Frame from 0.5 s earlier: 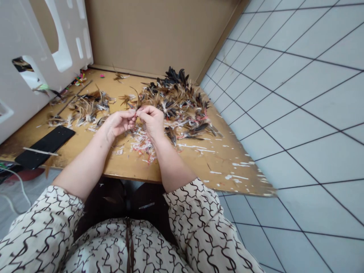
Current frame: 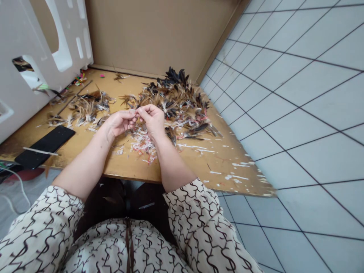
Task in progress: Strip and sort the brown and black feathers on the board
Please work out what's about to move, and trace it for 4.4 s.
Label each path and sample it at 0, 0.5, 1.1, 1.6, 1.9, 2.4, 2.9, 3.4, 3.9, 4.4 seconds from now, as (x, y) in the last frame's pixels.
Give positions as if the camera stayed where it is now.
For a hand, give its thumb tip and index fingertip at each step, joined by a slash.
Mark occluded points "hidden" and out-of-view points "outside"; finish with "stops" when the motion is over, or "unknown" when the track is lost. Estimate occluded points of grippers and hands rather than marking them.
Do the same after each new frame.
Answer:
brown feather bunch with pink base: (136, 111) (135, 113) (137, 112) (137, 114) (137, 114) (138, 114) (139, 115) (140, 117) (139, 119) (137, 117)
left hand: (139, 114)/(136, 116) (137, 116)/(134, 115) (140, 117)/(134, 118) (137, 117)/(137, 116) (138, 116)/(139, 116) (140, 115)/(136, 115) (138, 115)/(138, 117) (138, 118)/(140, 120) (140, 123)/(140, 123) (135, 119)/(135, 121)
right hand: (136, 106)/(138, 112) (133, 113)/(135, 110) (137, 111)/(138, 111) (136, 114)/(137, 113) (137, 113)/(138, 112) (137, 114)/(141, 111) (138, 114)/(143, 111) (139, 119)/(142, 113) (139, 123)/(139, 117) (137, 122)/(138, 115)

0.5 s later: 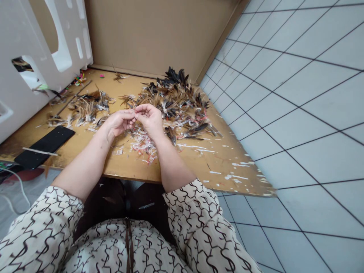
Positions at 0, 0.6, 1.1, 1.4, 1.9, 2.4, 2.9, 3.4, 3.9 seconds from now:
brown feather bunch with pink base: (135, 113) (137, 112) (136, 114) (137, 114) (137, 114) (139, 115) (139, 117) (139, 119) (136, 117)
left hand: (136, 116)/(134, 115) (140, 117)/(134, 118) (137, 117)/(137, 116) (138, 116)/(138, 116) (139, 115)/(135, 115) (138, 115)/(138, 117) (138, 118)/(140, 120) (139, 123)/(140, 123) (135, 119)/(135, 121)
right hand: (132, 113)/(135, 110) (137, 111)/(138, 111) (136, 114)/(137, 113) (136, 113)/(137, 112) (137, 114)/(141, 111) (137, 114)/(143, 111) (139, 119)/(142, 113) (139, 123)/(139, 117) (137, 122)/(138, 115)

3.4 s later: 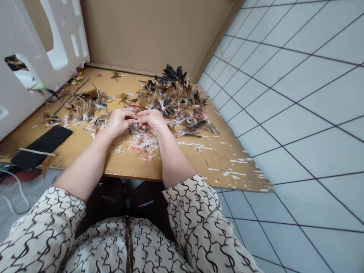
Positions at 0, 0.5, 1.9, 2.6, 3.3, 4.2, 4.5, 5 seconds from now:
brown feather bunch with pink base: (136, 118) (134, 116) (132, 114) stops
left hand: (137, 121)/(138, 121) (133, 117)/(133, 119) (136, 118)/(131, 119) (133, 117)/(131, 120) (131, 115)/(131, 114) (135, 114)/(131, 115) stops
right hand: (137, 121)/(137, 115) (135, 120)/(136, 113) (135, 116)/(129, 116) (135, 115)/(131, 116) (135, 113)/(132, 114) (133, 114)/(131, 116) (134, 114)/(132, 116) (133, 113)/(130, 110)

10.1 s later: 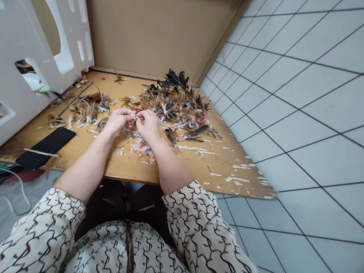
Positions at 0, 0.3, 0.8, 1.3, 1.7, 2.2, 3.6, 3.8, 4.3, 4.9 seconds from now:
left hand: (137, 117)/(135, 117) (137, 117)/(134, 117) (138, 118)/(134, 118) (140, 118)/(135, 117) (139, 116)/(134, 116) (140, 116)/(134, 118) (130, 114)/(128, 114) (130, 114)/(128, 115) (131, 113)/(128, 112) (138, 114)/(132, 115)
right hand: (137, 117)/(134, 118) (139, 117)/(136, 117) (139, 117)/(135, 117) (138, 117)/(135, 118) (137, 117)/(133, 117) (137, 117)/(134, 119) (135, 120)/(135, 121) (135, 120)/(135, 122) (139, 118)/(137, 117) (129, 120)/(138, 123)

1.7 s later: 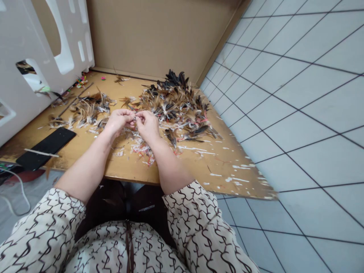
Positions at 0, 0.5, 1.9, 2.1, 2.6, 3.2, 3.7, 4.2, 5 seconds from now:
brown feather bunch with pink base: (135, 116) (135, 117) (130, 117) (130, 117) (131, 116) (131, 119) (130, 119) (119, 120) (111, 125)
small brown feather: hidden hidden hidden hidden hidden hidden (136, 117) (141, 117) (145, 119)
left hand: (139, 116)/(134, 116) (140, 117)/(134, 118) (130, 114)/(128, 115) (130, 114)/(128, 115) (131, 113)/(128, 113) (138, 114)/(132, 115) (138, 116)/(127, 119) (122, 109)/(120, 109) (144, 125)/(144, 124)
right hand: (137, 117)/(133, 118) (137, 117)/(134, 119) (135, 120)/(135, 121) (135, 120)/(135, 122) (139, 118)/(137, 117) (129, 120)/(138, 123) (129, 125)/(134, 127) (138, 120)/(143, 124) (144, 123)/(147, 123)

